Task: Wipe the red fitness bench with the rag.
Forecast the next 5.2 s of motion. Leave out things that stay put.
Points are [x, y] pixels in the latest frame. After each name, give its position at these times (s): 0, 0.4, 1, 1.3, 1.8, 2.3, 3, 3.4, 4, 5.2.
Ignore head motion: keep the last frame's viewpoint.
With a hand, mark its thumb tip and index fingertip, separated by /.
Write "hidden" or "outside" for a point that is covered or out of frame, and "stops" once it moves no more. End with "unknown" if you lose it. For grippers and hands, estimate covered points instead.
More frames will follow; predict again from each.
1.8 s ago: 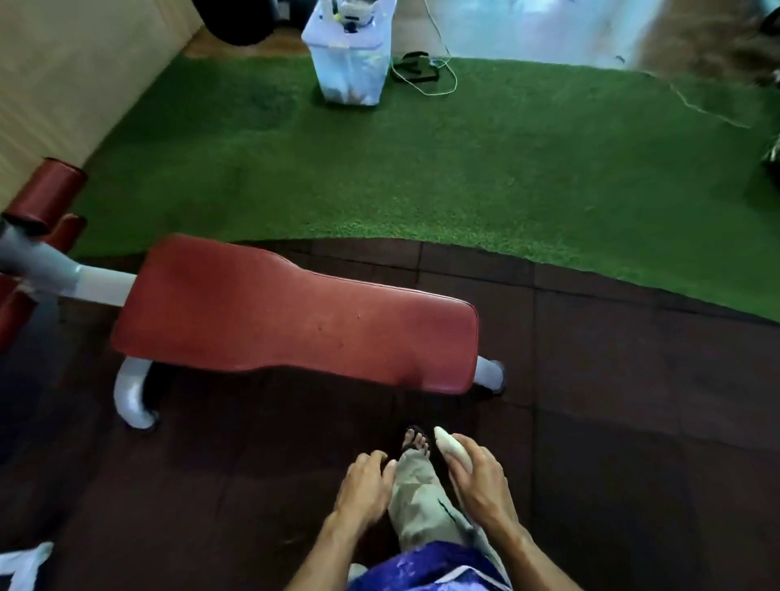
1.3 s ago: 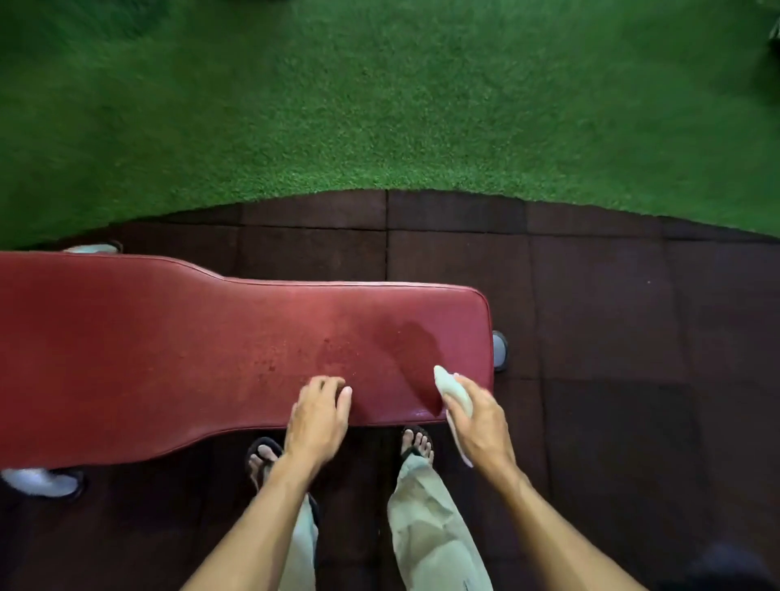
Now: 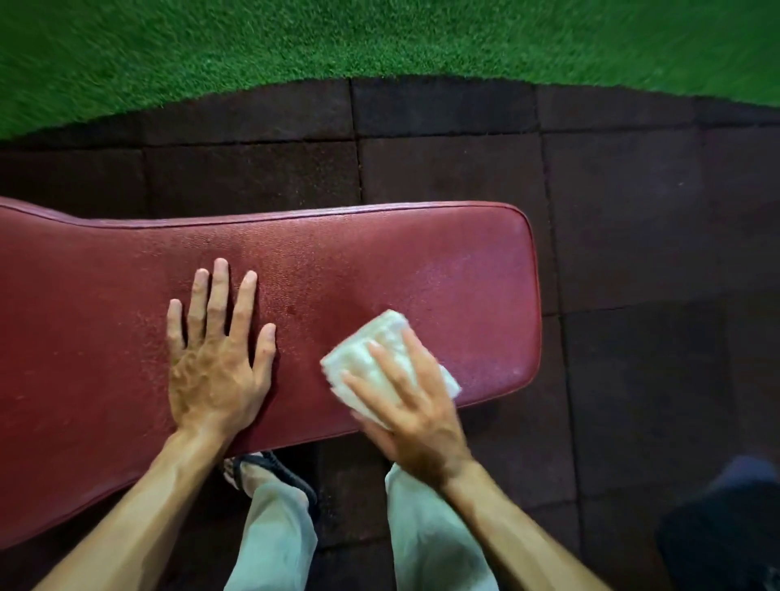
folded white rag: [380, 363] [397, 250] [395, 256] [362, 336] [352, 358] [339, 287] [249, 355] [93, 278] outside outside
left hand: [265, 329]/[241, 275] [268, 328]/[242, 276] [269, 329]/[243, 276] [268, 326]/[243, 277] [378, 382]/[377, 342] [374, 305]/[370, 282] [280, 377]/[281, 345] [134, 286]/[137, 254] [26, 287]/[25, 258] outside
right hand: [362, 393]/[349, 367] [358, 257]/[361, 228] [358, 262]/[363, 237] [362, 345]/[375, 296] [438, 317]/[452, 273] [414, 319]/[434, 278] [335, 311]/[345, 267] [249, 331]/[270, 286] [192, 351]/[216, 299] outside

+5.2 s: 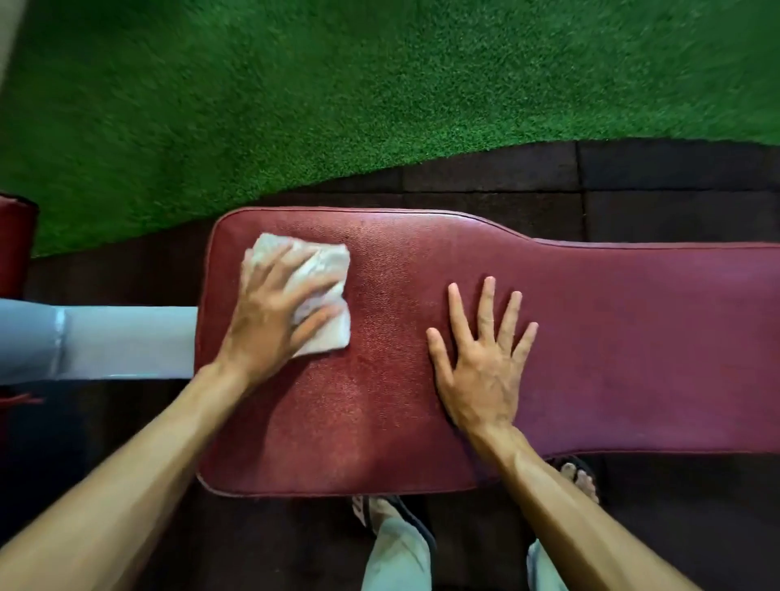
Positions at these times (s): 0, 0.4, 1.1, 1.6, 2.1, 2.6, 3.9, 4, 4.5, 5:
folded white rag: [303, 290] [311, 410] [292, 430] [446, 349] [479, 273] [502, 298] [766, 380] [761, 378] outside [750, 349]
left hand: [338, 304]/[332, 277] [331, 443]/[345, 407] [309, 468]/[323, 428] [473, 377]/[471, 348] [516, 284]/[507, 261] [534, 310]/[520, 286] [741, 353]/[710, 303] [689, 337]/[666, 291] [663, 335]/[653, 289] [665, 335]/[653, 288]
right hand: [434, 332]/[458, 291] [442, 332]/[460, 289] [443, 332]/[460, 289] [538, 364]/[551, 322] [589, 367]/[597, 321] [683, 360]/[686, 312] outside outside outside [724, 363]/[732, 324]

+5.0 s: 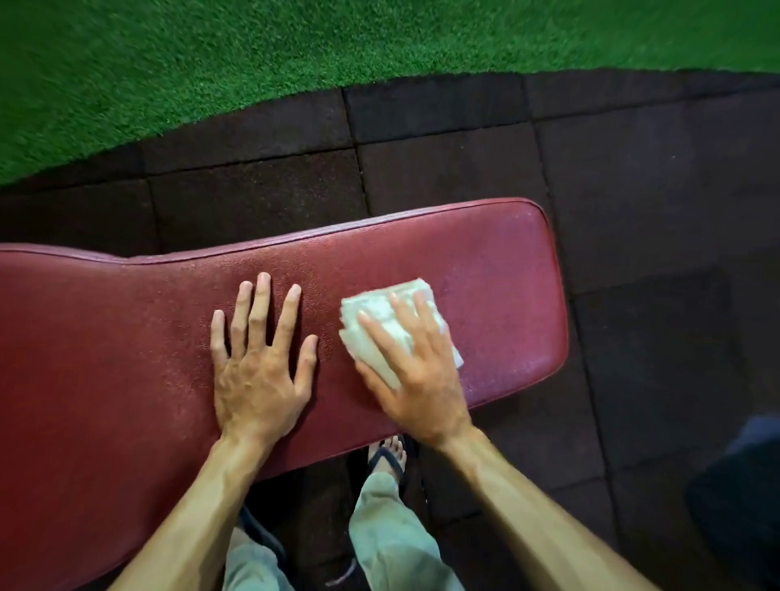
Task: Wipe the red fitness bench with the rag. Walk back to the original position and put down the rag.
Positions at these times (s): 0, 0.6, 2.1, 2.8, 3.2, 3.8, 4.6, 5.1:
folded white rag: [396, 331] [444, 313] [434, 345] outside outside outside outside outside
left hand: [307, 340]/[286, 290] [308, 341]/[286, 289] [318, 387]/[306, 341] outside outside outside outside outside
right hand: [366, 356]/[373, 311] [406, 338]/[421, 289] [420, 363]/[429, 321] outside outside outside outside outside

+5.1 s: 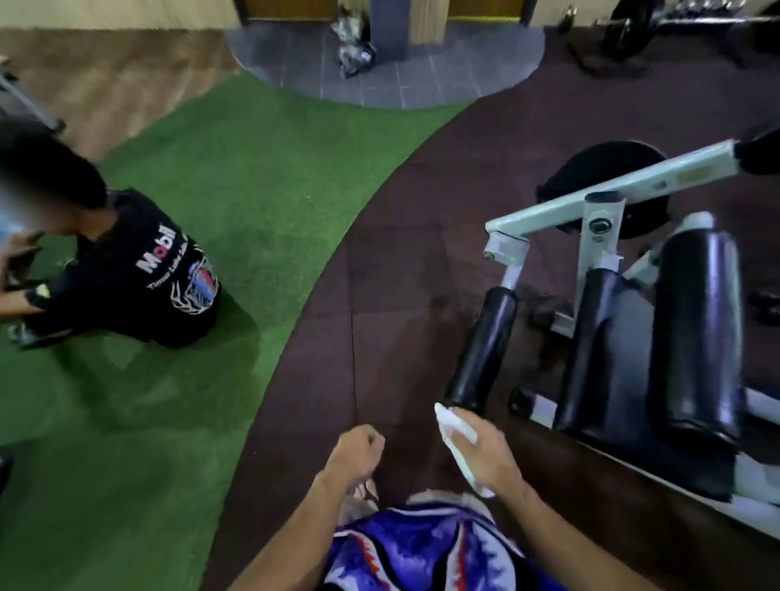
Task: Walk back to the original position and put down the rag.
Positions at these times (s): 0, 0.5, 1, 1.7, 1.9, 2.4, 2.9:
folded white rag: [458, 439] [438, 223] [423, 110] [426, 17] [423, 3] outside outside
left hand: [378, 440]/[383, 448] [390, 215]/[391, 225] [389, 110]/[391, 117] [403, 16]/[401, 27] [402, 4]/[403, 10] outside outside
right hand: [444, 429]/[440, 421] [432, 217]/[433, 217] [418, 104]/[420, 108] [422, 13]/[423, 17] outside/[420, 5] outside outside

